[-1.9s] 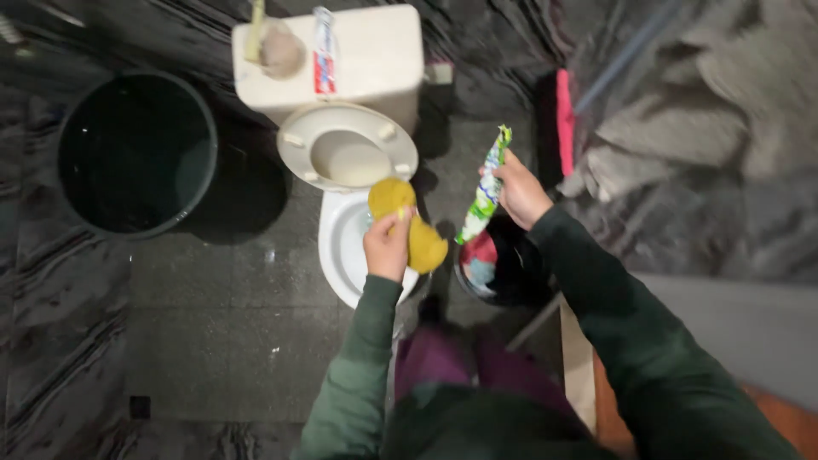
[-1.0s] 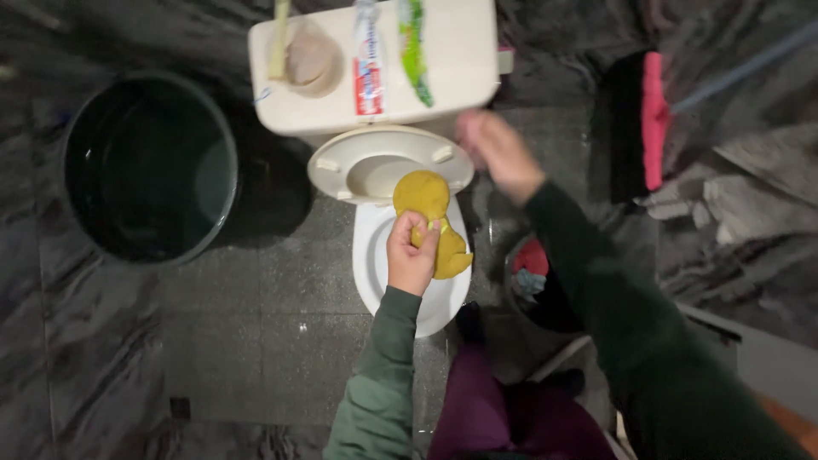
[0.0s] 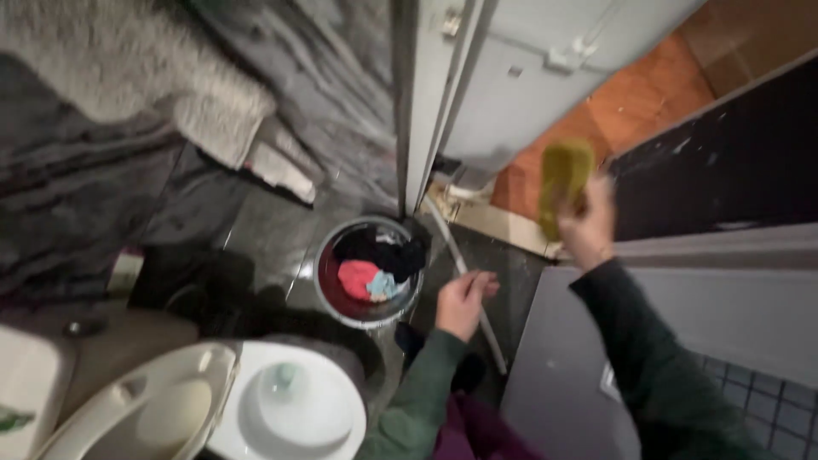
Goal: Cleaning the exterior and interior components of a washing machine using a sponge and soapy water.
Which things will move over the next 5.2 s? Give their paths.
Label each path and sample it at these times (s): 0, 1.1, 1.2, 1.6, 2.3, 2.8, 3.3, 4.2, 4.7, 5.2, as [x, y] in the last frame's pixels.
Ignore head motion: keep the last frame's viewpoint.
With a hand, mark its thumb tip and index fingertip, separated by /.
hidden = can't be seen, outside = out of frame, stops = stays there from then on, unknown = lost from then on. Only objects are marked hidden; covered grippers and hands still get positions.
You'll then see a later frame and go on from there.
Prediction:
yellow sponge: [565, 188] [577, 40] [514, 60] [554, 90] [491, 116] [457, 94] [483, 88] [530, 141] [476, 173] [448, 164]
left hand: [485, 280]/[492, 279] [485, 246]/[486, 243] [486, 247]/[485, 246] [479, 256]/[476, 255] [483, 204]/[485, 203] [468, 183]/[454, 170] [468, 183]/[453, 169] [443, 186]/[439, 178] [441, 185]/[441, 179] [431, 186]/[434, 179]
right hand: [559, 188]/[570, 180] [554, 39]/[545, 33] [490, 89]/[488, 66] [533, 106]/[531, 91] [523, 121]/[524, 107] [475, 124]/[469, 113] [496, 114]/[492, 103] [514, 156]/[508, 149] [484, 189]/[476, 178] [455, 180]/[446, 170]

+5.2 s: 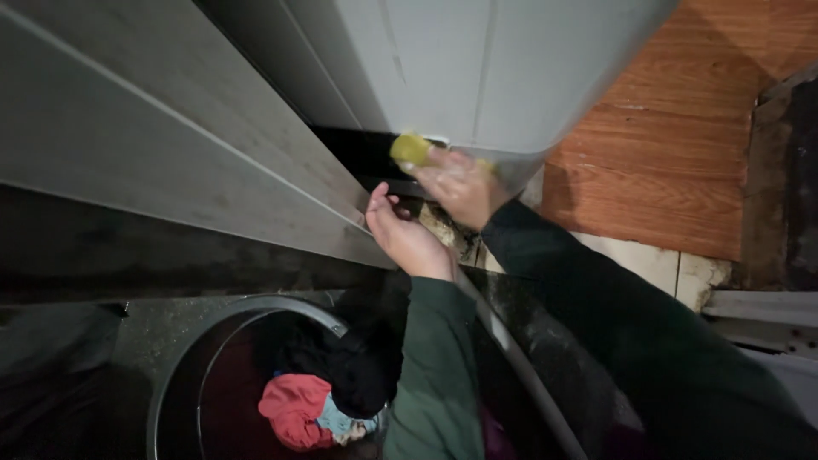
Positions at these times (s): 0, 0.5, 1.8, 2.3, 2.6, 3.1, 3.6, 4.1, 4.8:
yellow sponge: [422, 152] [439, 179] [475, 288] hidden hidden hidden hidden hidden hidden
left hand: [378, 208]/[386, 190] [380, 204]/[389, 190] [392, 342]/[385, 333] unknown
right hand: [445, 187]/[419, 166] [465, 209]/[441, 196] [498, 300]/[501, 244] unknown

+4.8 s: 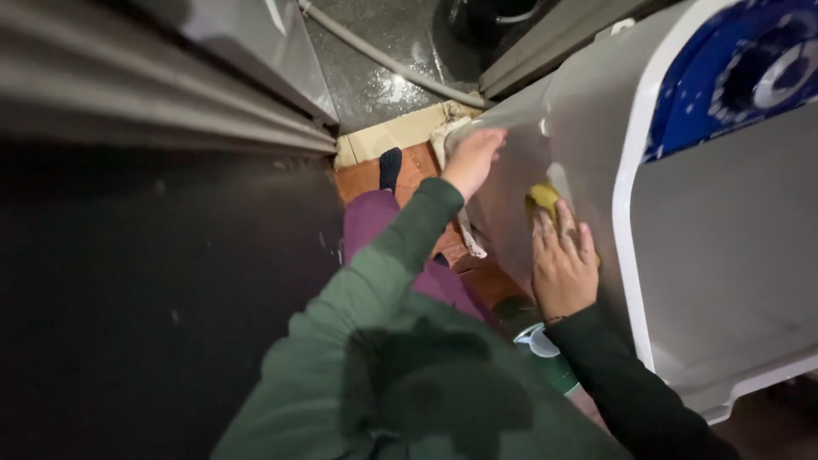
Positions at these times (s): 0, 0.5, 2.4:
yellow sponge: [546, 202] [530, 186] [514, 235]
left hand: [498, 133]/[504, 136] [463, 214]/[469, 211] [521, 244]/[526, 242]
right hand: [545, 244]/[543, 210] [523, 225]/[530, 189] [546, 290]/[553, 286]

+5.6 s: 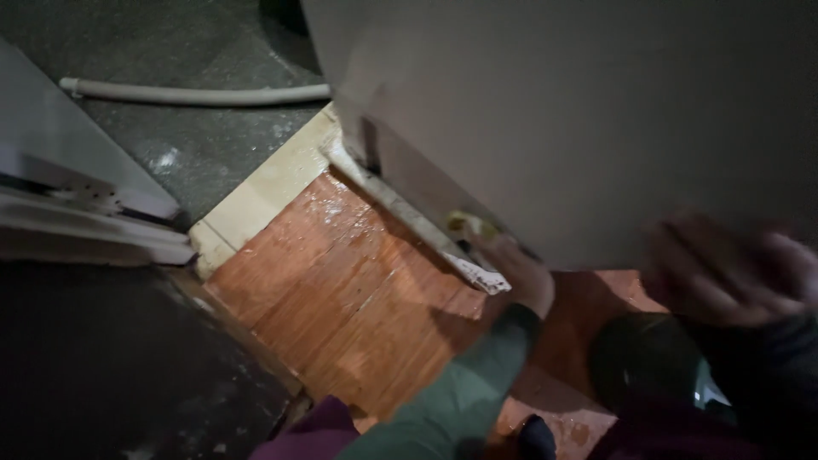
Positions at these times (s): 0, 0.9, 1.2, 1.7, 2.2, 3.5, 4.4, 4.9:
yellow sponge: [473, 229] [653, 320] [802, 312] outside outside outside outside hidden
left hand: [510, 233]/[472, 221] [662, 300]/[690, 288] [817, 307]/[804, 282] outside [780, 291]/outside outside [624, 251]/[653, 246] unknown
right hand: [731, 262]/[731, 221] [652, 328]/[644, 294] [766, 274]/outside outside outside outside outside unknown

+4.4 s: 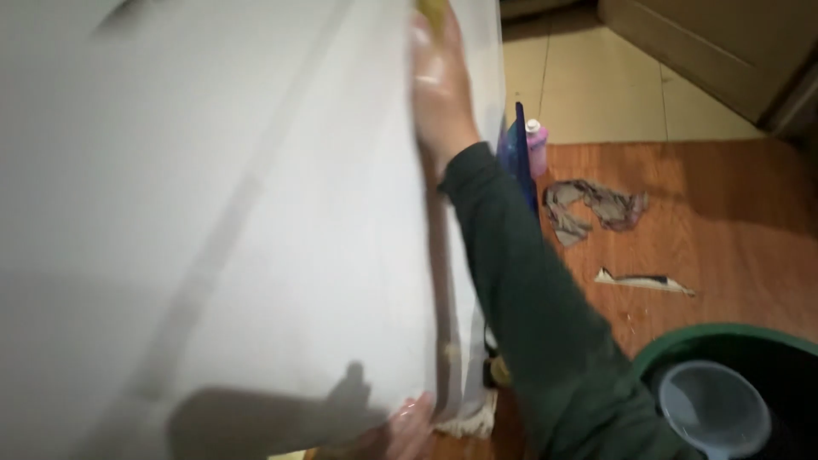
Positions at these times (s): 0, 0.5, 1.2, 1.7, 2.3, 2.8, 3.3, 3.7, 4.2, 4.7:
yellow sponge: [433, 18] [293, 152] outside outside [469, 83] [486, 13] [464, 33] [456, 223] outside outside
left hand: [410, 413]/[416, 403] outside [163, 48]/outside outside outside outside/[330, 29] outside/[324, 25] outside outside unknown
right hand: [419, 36]/[431, 0] [261, 188]/[339, 136] outside outside [476, 34]/[483, 28] [481, 17]/[479, 20] [456, 78]/[446, 79] [452, 217]/[436, 220] outside outside

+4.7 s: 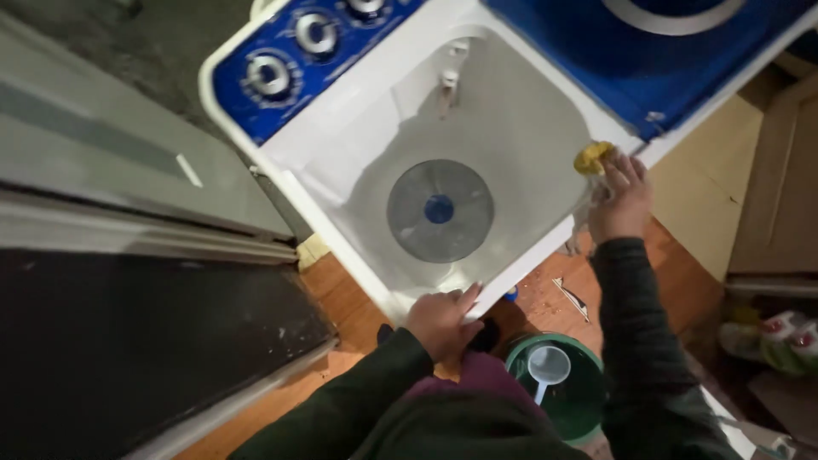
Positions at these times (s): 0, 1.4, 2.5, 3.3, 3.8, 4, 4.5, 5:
yellow sponge: [596, 160] [284, 169] [310, 184] [242, 105] [278, 50] [274, 53] [243, 148] [428, 285]
left hand: [478, 327]/[479, 284] [279, 243]/[274, 225] [283, 171]/[298, 168] [273, 169]/[287, 168] [263, 111]/[283, 101] [271, 115]/[287, 105] [288, 152]/[259, 131] [361, 237]/[356, 232]
right hand: [601, 185]/[604, 161] [278, 194]/[282, 159] [291, 205]/[297, 194] [222, 111]/[233, 97] [239, 63]/[253, 60] [227, 62]/[242, 60] [217, 162]/[208, 137] [441, 305]/[437, 286]

